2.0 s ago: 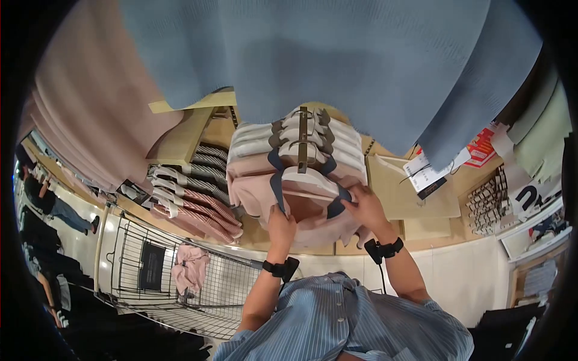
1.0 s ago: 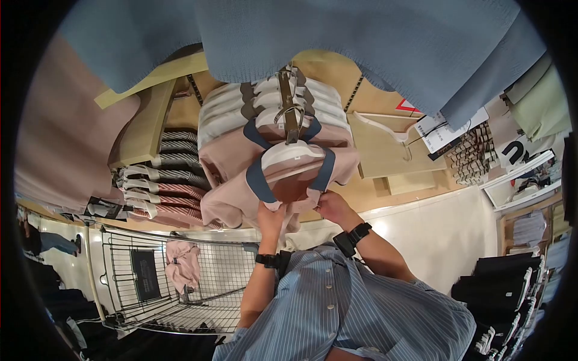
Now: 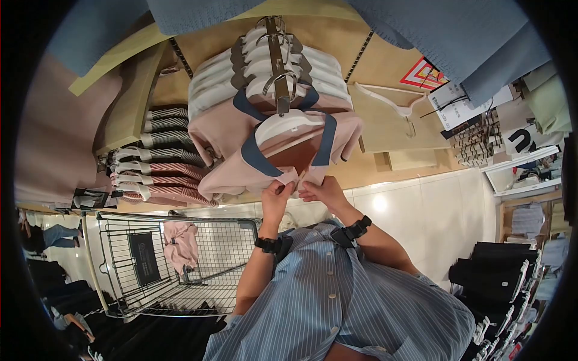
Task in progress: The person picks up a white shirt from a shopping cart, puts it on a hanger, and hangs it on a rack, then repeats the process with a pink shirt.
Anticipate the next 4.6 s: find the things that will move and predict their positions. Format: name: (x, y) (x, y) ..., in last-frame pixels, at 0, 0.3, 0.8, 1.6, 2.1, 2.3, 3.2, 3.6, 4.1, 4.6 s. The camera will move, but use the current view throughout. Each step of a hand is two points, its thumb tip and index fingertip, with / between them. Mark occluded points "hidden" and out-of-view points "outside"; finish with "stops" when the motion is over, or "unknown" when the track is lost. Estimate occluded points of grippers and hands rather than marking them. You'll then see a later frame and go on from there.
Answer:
left hand: (292, 185)/(291, 183) (294, 186)/(293, 183) (297, 185)/(295, 178) (286, 171)/(280, 175) (293, 179)/(291, 175) (295, 179)/(293, 178) (286, 179)/(282, 179) (279, 184)/(274, 181) (286, 164)/(280, 162) (286, 167)/(287, 151)
right hand: (306, 183)/(304, 181) (304, 182)/(302, 182) (303, 178)/(301, 179) (311, 179)/(309, 183) (304, 174)/(301, 176) (303, 173)/(301, 175) (309, 191)/(309, 185) (319, 177)/(311, 169) (304, 174)/(300, 167) (300, 172)/(298, 165)

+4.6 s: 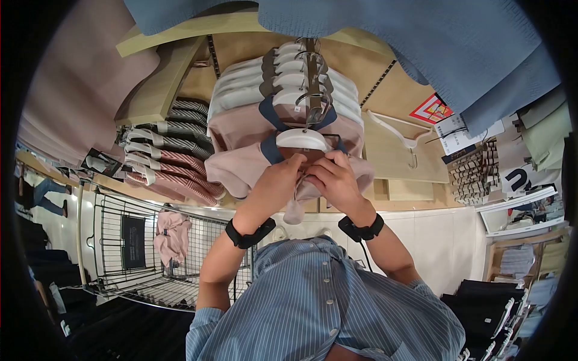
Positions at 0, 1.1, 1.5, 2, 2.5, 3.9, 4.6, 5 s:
pink polo shirt with navy collar: (291, 185) (283, 172) (281, 168) (282, 160) stops
white plastic hanger: (303, 139) (300, 136) (295, 111) stops
left hand: (300, 174)/(304, 159) (277, 184)/(280, 170) (256, 206)/(256, 195) (250, 233)/(243, 225) (264, 265)/(248, 256) (217, 345)/(213, 342) (171, 318)/(173, 314) (144, 267)/(148, 264)
right hand: (311, 181)/(312, 174) (320, 148)/(324, 136) (316, 124)/(323, 116) (366, 184)/(385, 171) (363, 278)/(365, 278) (319, 319)/(319, 320) (302, 315)/(305, 315) (304, 329)/(303, 333)

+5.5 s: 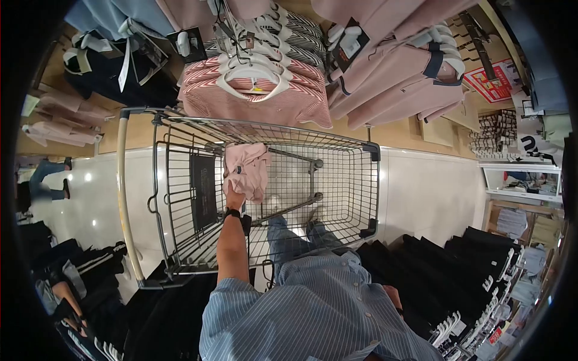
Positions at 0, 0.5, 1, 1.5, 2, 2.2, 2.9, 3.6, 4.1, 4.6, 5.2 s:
pink polo shirt with navy collar: (247, 170) (246, 170) (292, 188) (447, 295) (460, 307) (465, 293) (484, 221) (495, 205) (503, 171) (484, 149) (490, 145)
left hand: (243, 194)/(228, 180) (247, 189)/(241, 187) (298, 217)/(300, 211) (422, 340)/(432, 337) (439, 318)/(449, 303) (458, 294)/(465, 284) (483, 230)/(483, 223) (484, 196)/(488, 187) (488, 157)/(496, 149) (477, 138)/(474, 131) (483, 142)/(481, 140)
right hand: (383, 287)/(380, 287) (383, 308)/(382, 308) (408, 265)/(405, 266) (454, 285)/(448, 277) (472, 304)/(474, 298) (477, 294)/(477, 288) (472, 235)/(466, 238) (502, 201)/(506, 199) (507, 176)/(509, 174) (487, 158)/(485, 155) (466, 104)/(465, 94)

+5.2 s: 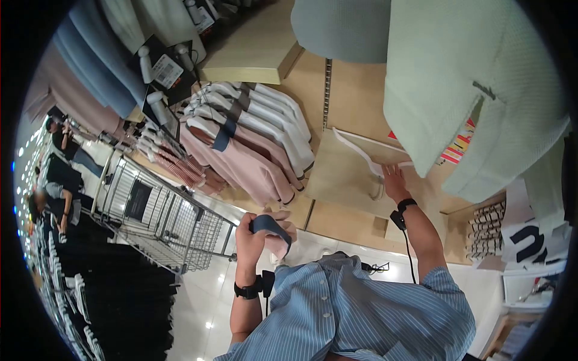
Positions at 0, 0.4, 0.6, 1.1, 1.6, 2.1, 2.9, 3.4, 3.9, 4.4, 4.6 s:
pink polo shirt with navy collar: (274, 235) (287, 234) (295, 238) (292, 233) (296, 248) (300, 262) (293, 257) (265, 261) (197, 250) (195, 213) (198, 201)
white plastic hanger: (374, 165) (377, 187) (379, 195) (386, 232) (348, 239) (304, 231) (261, 256) (234, 260) (191, 231) (203, 183) (206, 162)
left hand: (262, 226)/(260, 222) (259, 218)/(252, 209) (263, 212)/(259, 204) (295, 216)/(287, 200) (339, 251)/(324, 232) (296, 246)/(274, 243) (248, 279)/(229, 275) (216, 279)/(200, 266) (177, 240)/(166, 230) (171, 196)/(155, 179) (181, 183)/(163, 170)
right hand: (388, 180)/(384, 165) (388, 201)/(386, 195) (388, 209)/(388, 201) (388, 247)/(395, 238) (345, 249)/(351, 234) (338, 256)/(341, 251) (358, 202)/(355, 194) (341, 202)/(334, 191) (210, 290)/(202, 258) (247, 210)/(251, 200) (236, 192)/(244, 182)

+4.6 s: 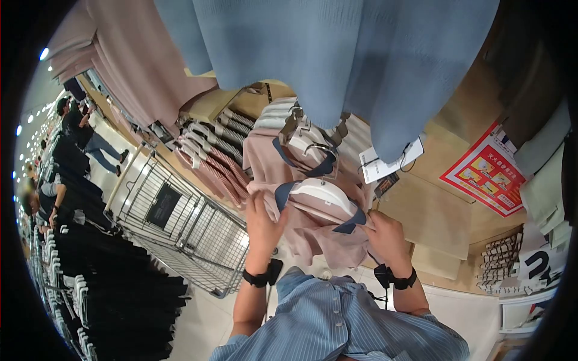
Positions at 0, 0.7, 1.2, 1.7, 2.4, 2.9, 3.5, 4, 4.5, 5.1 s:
pink polo shirt with navy collar: (314, 233) (288, 189) (286, 193) (288, 196) (296, 195) (292, 198) (290, 201) (288, 201) (286, 200) (281, 195)
white plastic hanger: (321, 191) (303, 157) (306, 166) (311, 169) (317, 169) (317, 171) (319, 173) (319, 172) (311, 169) (308, 167)
left hand: (285, 210)/(263, 192) (273, 184)/(271, 174) (277, 190)/(274, 182) (285, 203)/(279, 195) (293, 194)/(292, 192) (293, 204)/(291, 207) (294, 210)/(293, 211) (295, 211)/(298, 209) (282, 206)/(281, 206) (281, 204)/(274, 192)
right hand: (361, 226)/(369, 218) (323, 189)/(333, 182) (328, 196)/(337, 186) (297, 213)/(310, 212) (310, 209)/(310, 209) (299, 206)/(302, 206) (299, 205)/(300, 207) (302, 202)/(301, 209) (289, 215)/(294, 213) (295, 215)/(295, 208)

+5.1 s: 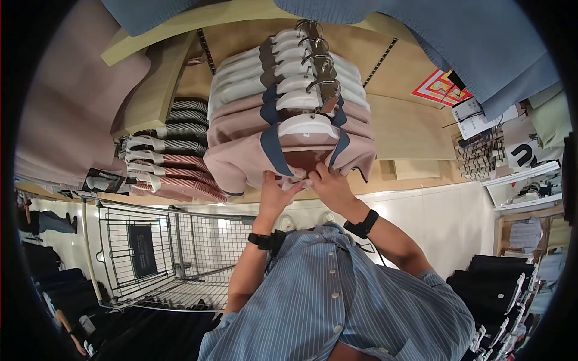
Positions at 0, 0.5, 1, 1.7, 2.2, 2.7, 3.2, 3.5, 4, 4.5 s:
left hand: (297, 181)/(280, 171) (294, 171)/(293, 171) (298, 178)/(299, 180) (301, 179)/(303, 180) (301, 181)/(301, 177) (300, 179)/(301, 177) (304, 182)/(305, 166) (304, 171)/(301, 165) (311, 174)/(309, 169) (316, 174)/(313, 166)
right hand: (319, 185)/(316, 178) (317, 186)/(314, 177) (316, 181)/(315, 176) (311, 182)/(313, 175) (315, 184)/(315, 175) (311, 179)/(314, 172) (333, 181)/(329, 173) (334, 180)/(329, 172) (326, 175)/(326, 166) (323, 171)/(325, 160)

